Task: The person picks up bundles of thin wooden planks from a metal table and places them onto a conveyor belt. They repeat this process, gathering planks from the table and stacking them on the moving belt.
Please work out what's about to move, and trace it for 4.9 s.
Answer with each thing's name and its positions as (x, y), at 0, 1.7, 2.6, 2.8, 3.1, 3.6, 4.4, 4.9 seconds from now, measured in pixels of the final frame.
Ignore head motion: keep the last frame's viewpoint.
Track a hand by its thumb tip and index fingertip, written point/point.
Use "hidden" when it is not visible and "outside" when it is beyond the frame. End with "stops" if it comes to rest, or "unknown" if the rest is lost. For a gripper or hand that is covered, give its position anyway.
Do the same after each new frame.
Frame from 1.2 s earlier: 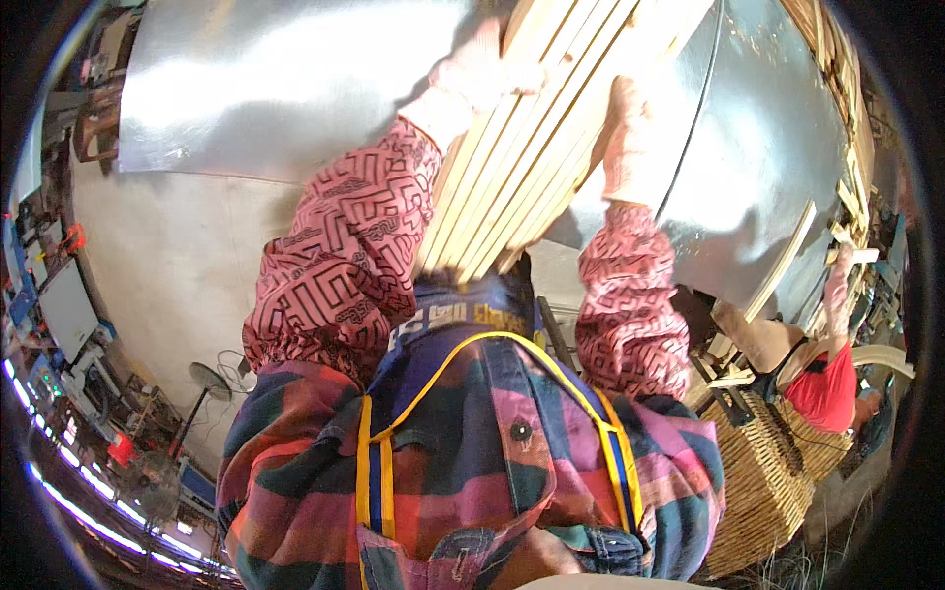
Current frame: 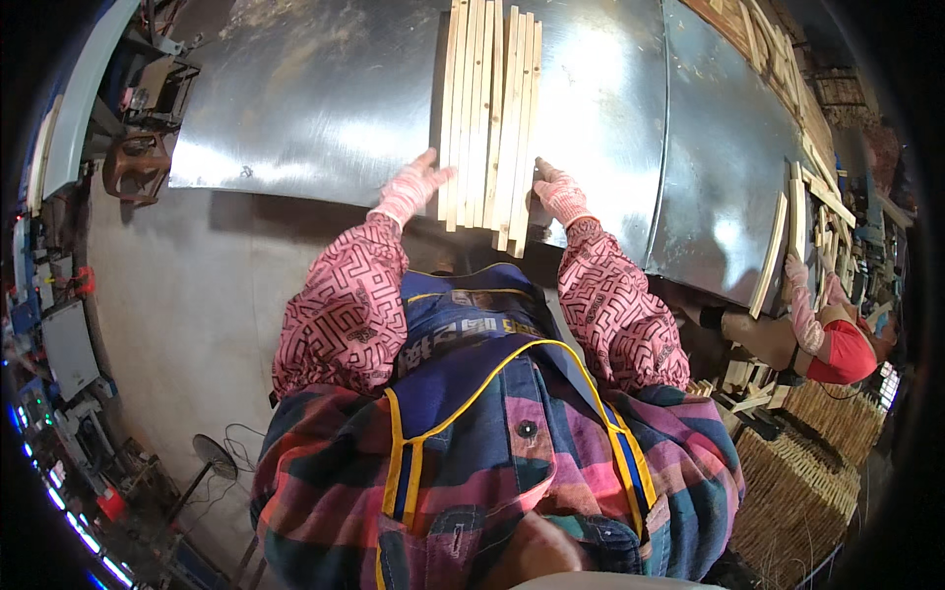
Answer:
large bundle of thin wooden planks: (490, 118) (496, 149) (77, 180) (50, 191) (33, 194) (57, 157) hidden hidden
left hand: (448, 174)/(434, 160) (462, 182)/(434, 161) (75, 262)/(56, 268) (50, 262)/(33, 272) unknown
right hand: (533, 189)/(536, 165) (521, 158)/(526, 169) (73, 193)/(86, 195) (48, 202)/(57, 207) unknown

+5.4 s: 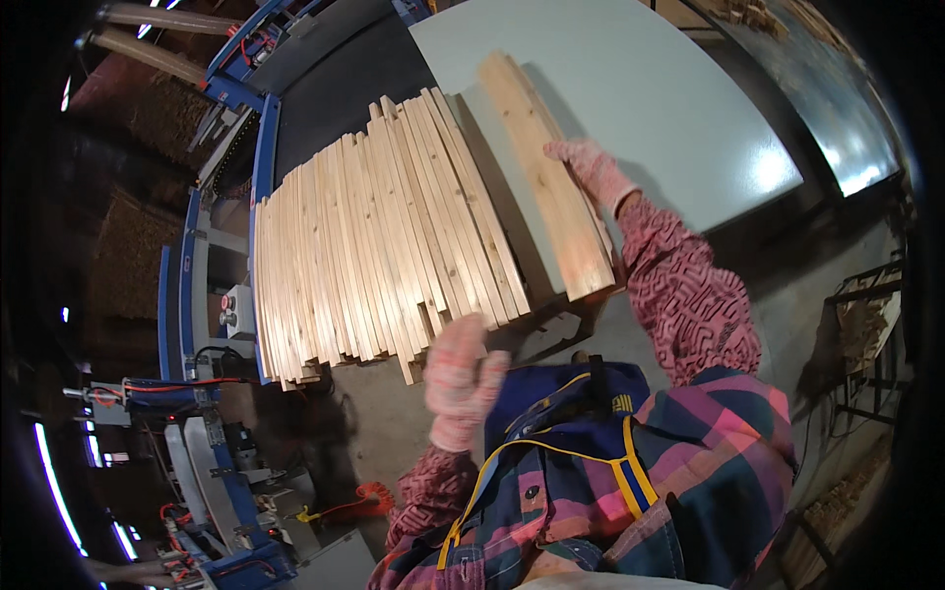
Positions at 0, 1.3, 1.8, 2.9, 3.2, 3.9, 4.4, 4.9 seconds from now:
small bunch of thin wooden planks: (549, 174) (593, 141) stops
left hand: (499, 357)/(479, 321) (248, 310)/(226, 300) (253, 308)/(231, 297) (547, 362)/(537, 319) (502, 422)/(498, 395) (515, 443)/(510, 421) (594, 379)/(571, 342) (616, 275)/(612, 230)
right hand: (546, 147)/(550, 145) (614, 241)/(627, 216) (589, 251)/(601, 229) (564, 261)/(567, 238) (573, 251)/(576, 230) (559, 331)/(577, 292) (716, 329)/(723, 311) (706, 203)/(709, 181)

